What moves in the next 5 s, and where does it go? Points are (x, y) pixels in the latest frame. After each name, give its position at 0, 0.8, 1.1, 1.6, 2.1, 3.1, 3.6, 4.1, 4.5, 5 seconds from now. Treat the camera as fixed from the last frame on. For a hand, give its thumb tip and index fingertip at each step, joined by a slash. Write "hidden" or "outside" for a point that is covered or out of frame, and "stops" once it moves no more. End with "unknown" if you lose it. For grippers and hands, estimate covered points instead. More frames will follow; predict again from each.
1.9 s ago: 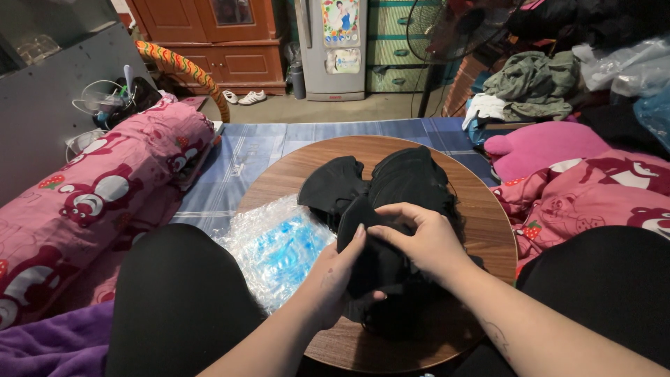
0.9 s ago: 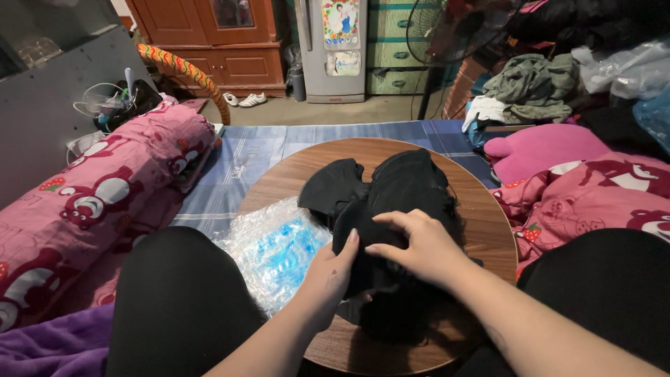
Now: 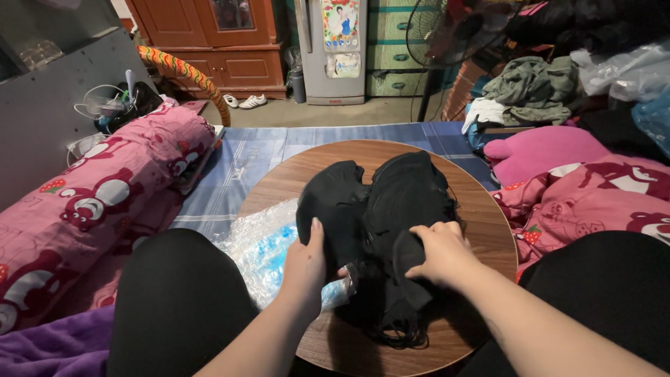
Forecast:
stack of black face masks: (333, 232) (345, 243) (353, 252) (371, 255) (370, 250) (338, 235) (344, 237) (348, 239) stops
black face mask: (410, 262) (404, 227) (378, 252) (375, 250) hidden hidden hidden hidden hidden hidden
left hand: (315, 219)/(333, 231) (333, 224)/(350, 245) (341, 221)/(373, 235) (354, 219)/(385, 248) (369, 235)/(376, 248) (326, 217)/(345, 228) (330, 221)/(348, 244) (337, 224)/(355, 246) stops
right hand: (405, 277)/(412, 231) (420, 203)/(421, 196) (384, 223)/(382, 222) (380, 223)/(382, 230) (382, 221)/(379, 210) (398, 228)/(396, 223) (420, 230)/(440, 217) (441, 244)/(426, 210) (439, 235)/(412, 216) (421, 239)/(414, 232)

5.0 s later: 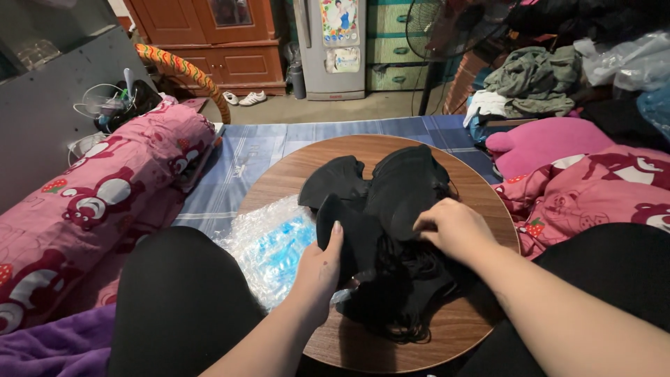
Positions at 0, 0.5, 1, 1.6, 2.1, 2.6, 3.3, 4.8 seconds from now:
stack of black face masks: (351, 236) (352, 237) (337, 227) (365, 246) (358, 239) (356, 246) (336, 231) (356, 244)
black face mask: (406, 212) (407, 193) (370, 234) (369, 243) hidden hidden hidden hidden
left hand: (338, 222)/(359, 247) (341, 224)/(358, 251) (319, 211)/(370, 217) (363, 227)/(377, 234) (373, 235)/(373, 256) (366, 236)/(370, 265) (312, 212)/(339, 232) (338, 220)/(364, 251)
right hand: (422, 234)/(414, 228) (430, 173)/(429, 159) (380, 211)/(383, 208) (374, 217)/(380, 220) (367, 223)/(367, 195) (354, 239)/(348, 216) (388, 229)/(391, 205) (419, 220)/(407, 205)

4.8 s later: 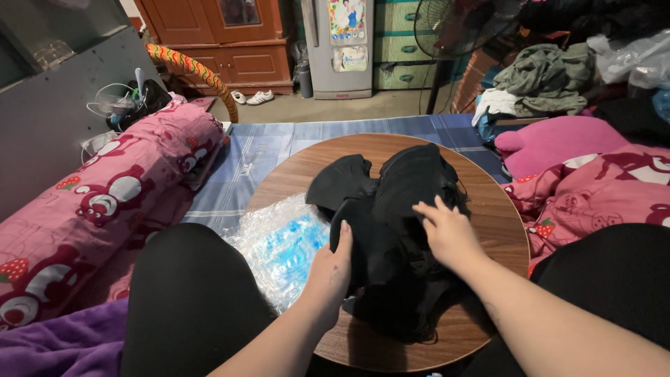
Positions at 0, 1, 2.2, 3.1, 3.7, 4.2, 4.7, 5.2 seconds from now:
stack of black face masks: (362, 243) (352, 239) (347, 229) (363, 236) (359, 233) (325, 229) (335, 231) (338, 231)
black face mask: (406, 207) (377, 240) hidden hidden hidden hidden hidden hidden
black face mask: hidden hidden hidden hidden hidden (405, 255) (405, 249) (407, 212)
left hand: (345, 219)/(370, 251) (331, 216)/(377, 222) (342, 216)/(361, 223) (376, 240)/(374, 262) (354, 214)/(363, 241) (306, 208)/(326, 222) (315, 212)/(331, 227) (320, 214)/(342, 234)
right hand: (426, 221)/(414, 205) (382, 220)/(382, 206) (414, 220)/(400, 202) (370, 231)/(366, 187) (390, 239)/(385, 212) (405, 254)/(425, 222) (377, 262)/(408, 230) (440, 211)/(431, 225)

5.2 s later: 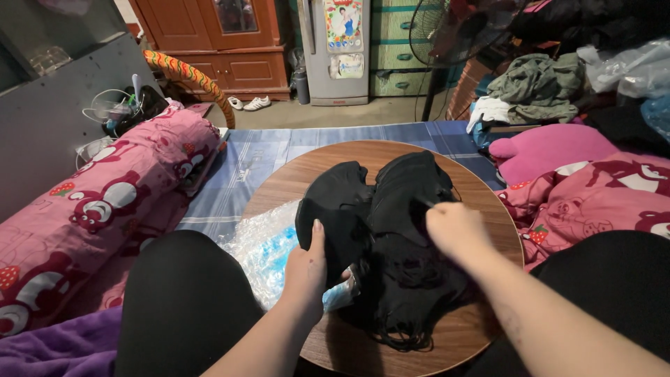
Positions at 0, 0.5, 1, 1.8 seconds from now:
stack of black face masks: (335, 237) (341, 241) (349, 254) (367, 250)
black face mask: (403, 218) (394, 207) (364, 245) (367, 248)
left hand: (317, 220)/(339, 240) (331, 219)/(355, 241) (312, 218)/(374, 226) (364, 234)/(377, 249)
right hand: (435, 216)/(427, 230) (409, 196)/(412, 180) (373, 231)/(370, 210) (369, 230)/(372, 215)

